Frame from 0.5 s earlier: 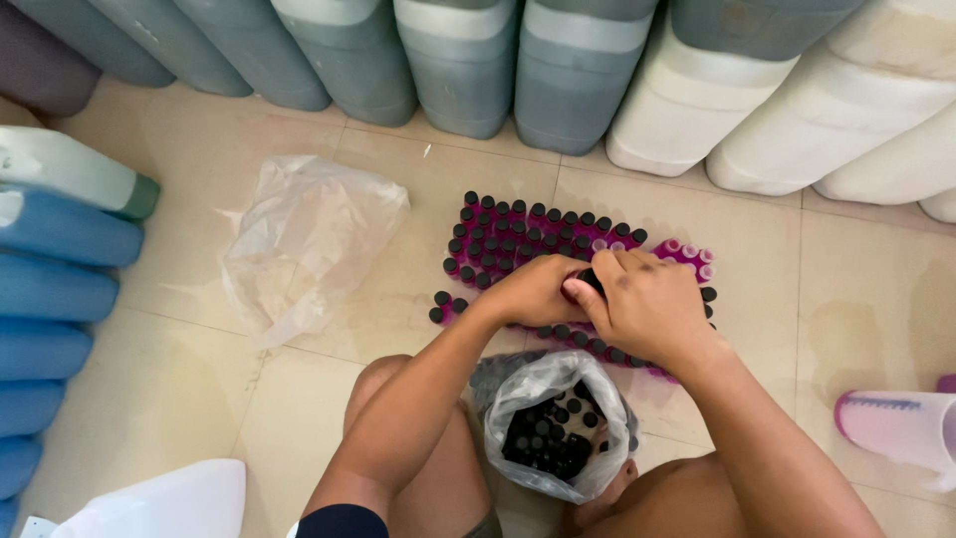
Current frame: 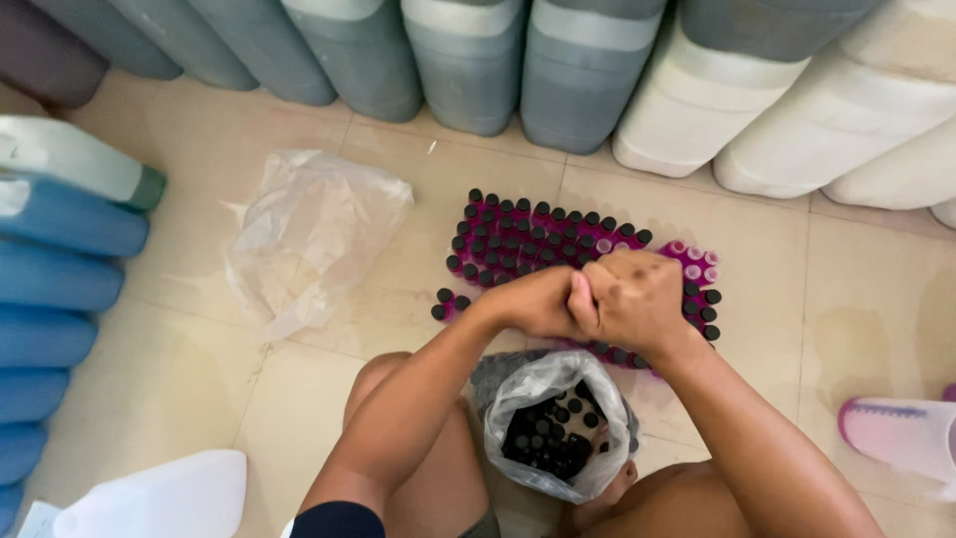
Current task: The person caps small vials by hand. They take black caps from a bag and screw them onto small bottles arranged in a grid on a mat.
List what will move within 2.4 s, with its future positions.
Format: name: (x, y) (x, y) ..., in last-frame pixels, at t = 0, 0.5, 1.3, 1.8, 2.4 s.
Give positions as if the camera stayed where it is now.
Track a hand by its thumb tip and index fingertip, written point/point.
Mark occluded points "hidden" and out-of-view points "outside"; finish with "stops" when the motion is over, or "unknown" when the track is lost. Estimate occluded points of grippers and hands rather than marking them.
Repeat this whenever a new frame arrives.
small magenta vial with black cap: hidden hidden hidden (695, 200) (660, 249)
left hand: (588, 341)/(594, 323) (591, 283)/(583, 273) (601, 281)/(602, 256) (568, 292)/(554, 262) (575, 391)/(567, 356)
right hand: (574, 286)/(598, 298) (590, 242)/(606, 268) (596, 232)/(612, 261) (708, 183)/(735, 193) (658, 251)/(663, 243)

